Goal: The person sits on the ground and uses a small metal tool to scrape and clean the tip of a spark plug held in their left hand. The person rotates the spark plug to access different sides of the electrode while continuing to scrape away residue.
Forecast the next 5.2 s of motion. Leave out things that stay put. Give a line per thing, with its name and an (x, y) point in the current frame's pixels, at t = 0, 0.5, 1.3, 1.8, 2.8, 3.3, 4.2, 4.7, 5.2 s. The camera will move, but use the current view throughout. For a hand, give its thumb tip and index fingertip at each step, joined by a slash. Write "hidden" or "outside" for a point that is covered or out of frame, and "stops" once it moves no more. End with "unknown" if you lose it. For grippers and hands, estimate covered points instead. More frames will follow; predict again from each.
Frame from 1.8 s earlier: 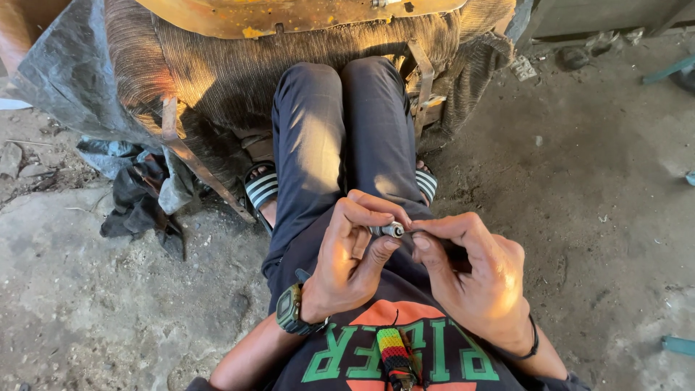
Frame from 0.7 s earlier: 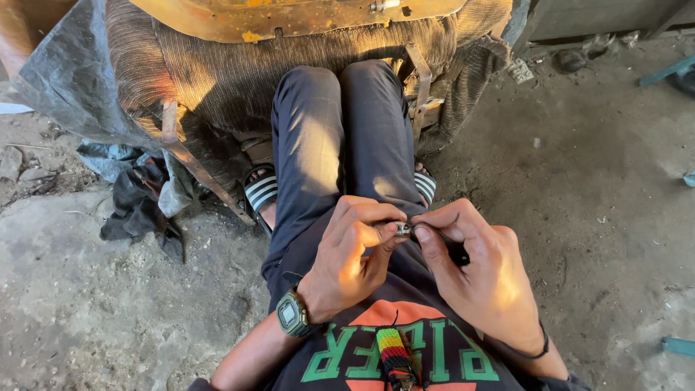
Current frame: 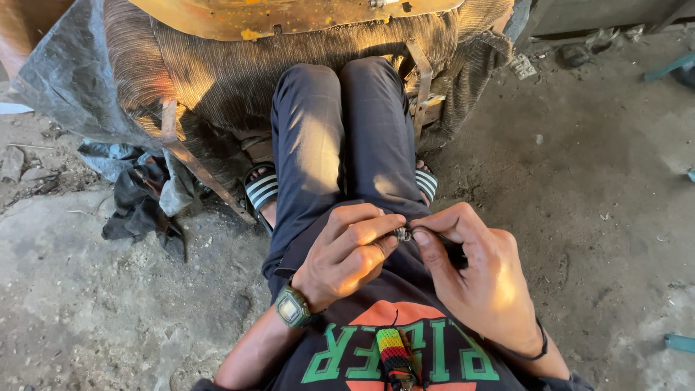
spark plug: (401, 234) (403, 235) (400, 226) (397, 228) (413, 229) (427, 224) (426, 221) (429, 217) (432, 229)
small thin metal scraping tool: (410, 231) (414, 233) (410, 224) (407, 225) (431, 226) (447, 220) (449, 219) (452, 217) (457, 222)
left hand: (393, 238)/(384, 247) (401, 241)/(390, 237) (392, 231)/(379, 240) (395, 232)/(379, 246) (405, 243)/(403, 237) (416, 238)/(417, 234) (425, 225)/(417, 225) (435, 219)/(436, 205) (429, 229)/(434, 214)
right hand: (422, 234)/(423, 230) (429, 236)/(429, 230) (420, 227)/(423, 230) (416, 224)/(422, 238) (436, 223)/(440, 237) (453, 216)/(458, 236) (457, 215)/(458, 234) (459, 212)/(459, 230) (462, 216)/(465, 233)

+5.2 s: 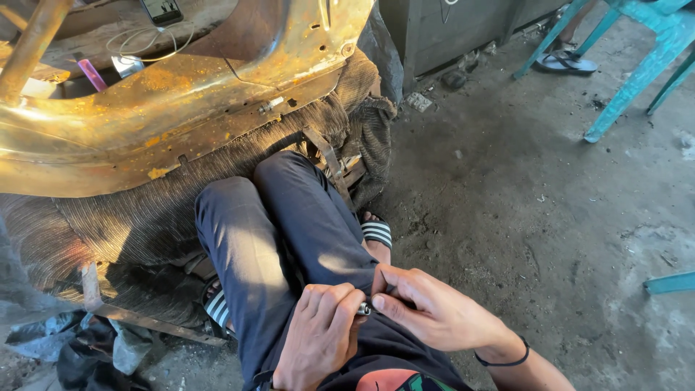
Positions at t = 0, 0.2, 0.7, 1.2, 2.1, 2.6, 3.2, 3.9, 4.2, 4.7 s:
spark plug: (363, 310) (356, 312) (352, 292) (355, 292) (348, 288) (349, 288) (344, 288) (348, 293) (352, 297) (344, 290)
small thin metal scraping tool: (371, 304) (366, 308) (364, 290) (368, 291) (361, 290) (361, 290) (357, 291) (358, 295) (362, 299) (357, 294)
left hand: (360, 311)/(360, 294) (359, 320)/(358, 299) (351, 297)/(364, 299) (358, 300)/(367, 294) (349, 293)/(361, 294) (351, 295)/(356, 287) (345, 294)/(357, 292) (349, 300)/(359, 296) (353, 304)/(363, 304) (345, 297)/(361, 297)
right hand: (372, 298)/(384, 310) (369, 301)/(381, 314) (369, 293)/(367, 288) (369, 297)/(377, 294) (361, 299)/(361, 292) (364, 299)/(364, 290) (362, 299)/(360, 291) (362, 301)/(361, 296) (366, 305)/(366, 299) (357, 298)/(356, 293)

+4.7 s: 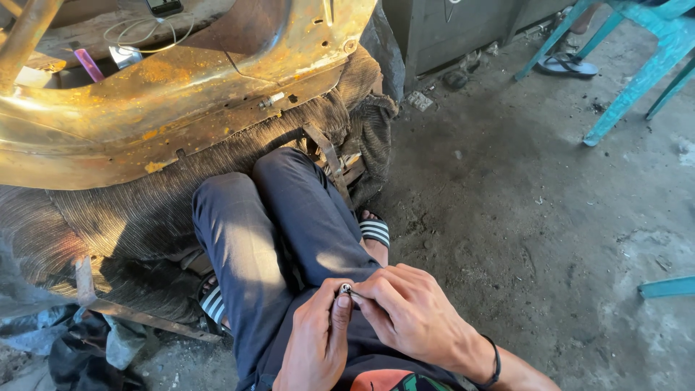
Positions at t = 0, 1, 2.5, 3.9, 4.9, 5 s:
spark plug: (344, 289) (347, 294) (351, 275) (347, 292) stops
small thin metal scraping tool: (357, 293) (360, 297) (385, 278) (359, 292) stops
left hand: (345, 296)/(360, 296) (347, 301)/(362, 300) (350, 277)/(365, 292) (348, 299)/(359, 302) (341, 299)/(359, 302) (342, 299)/(361, 303)
right hand: (357, 297)/(357, 292) (363, 300)/(362, 295) (387, 279)/(385, 276) (361, 298)/(370, 296) (354, 294)/(357, 292) (357, 296)/(359, 294)

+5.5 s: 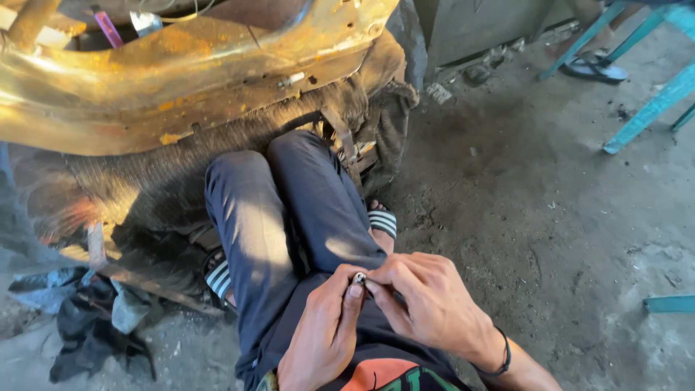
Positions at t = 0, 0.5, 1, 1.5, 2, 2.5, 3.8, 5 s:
spark plug: (358, 279) (357, 288) (340, 267) (347, 279) (350, 277) (351, 279) (352, 279) (357, 283)
small thin metal scraping tool: (370, 280) (372, 281) (390, 268) (367, 279) (366, 280) (369, 284) stops
left hand: (359, 285)/(374, 292) (358, 290)/(369, 304) (337, 272)/(362, 277) (339, 290)/(365, 289) (347, 287)/(366, 288) (342, 293)/(368, 286) (342, 290)/(369, 287) (352, 290)/(372, 291)
right hand: (372, 285)/(375, 281) (375, 279)/(382, 277) (394, 270)/(391, 265) (378, 282)/(375, 274) (376, 285)/(372, 273) (377, 286)/(375, 280) (379, 285)/(375, 276) (380, 287)/(379, 280)

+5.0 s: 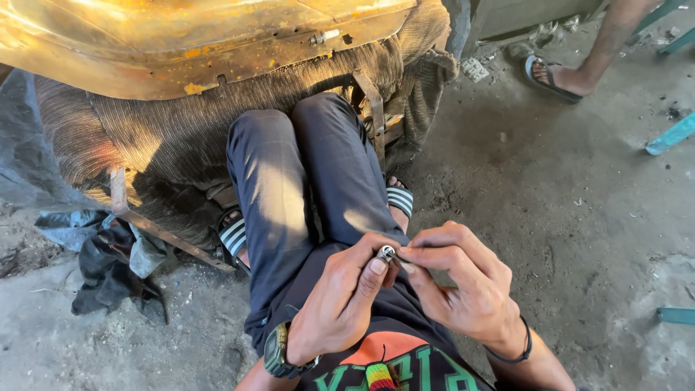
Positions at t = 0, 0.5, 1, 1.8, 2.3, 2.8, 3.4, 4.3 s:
spark plug: (386, 254) (393, 253) (397, 251) (418, 287) (407, 272) (413, 301) (417, 298) (417, 279)
small thin metal scraping tool: (400, 258) (409, 259) (414, 257) (438, 287) (436, 276) (435, 297) (448, 301) (449, 276)
left hand: (382, 262)/(399, 264) (388, 261)/(406, 265) (395, 256)/(408, 272) (418, 287)/(414, 306) (410, 278)/(415, 265) (413, 298)/(410, 320) (416, 306)/(424, 304) (420, 286)/(424, 286)
right hand: (409, 261)/(409, 255) (421, 264)/(416, 251) (424, 265)/(420, 249) (450, 287)/(440, 279) (441, 274)/(441, 269) (465, 297)/(437, 287) (466, 293)/(448, 290) (464, 275)/(448, 268)

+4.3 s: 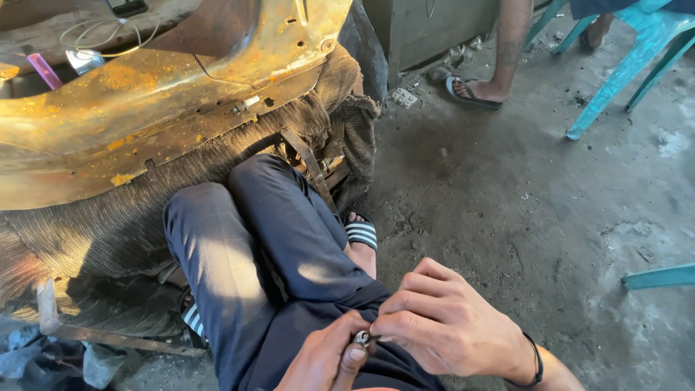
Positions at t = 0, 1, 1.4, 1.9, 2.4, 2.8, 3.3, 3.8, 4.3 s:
spark plug: (361, 339) (358, 376) (354, 355) (345, 348) (349, 356) (341, 344) (324, 342) (316, 360) (293, 354)
small thin metal scraping tool: (376, 338) (371, 370) (366, 359) (357, 352) (361, 358) (352, 351) (334, 343) (319, 356) (311, 349)
left hand: (359, 349)/(374, 341) (355, 367)/outside (347, 367)/(363, 361) (342, 360)/(360, 343) (344, 366)/(355, 369) (339, 353)/(357, 344) (321, 353)/(337, 336) (309, 354)/(326, 377) (276, 364)/(305, 371)
right hand: (386, 335)/(376, 328) (395, 355)/(372, 357) (387, 350)/(369, 346) (370, 338)/(361, 343) (373, 346)/(364, 347) (364, 335)/(358, 344) (343, 332)/(339, 338) (324, 346)/(322, 347) (316, 348)/(319, 346)

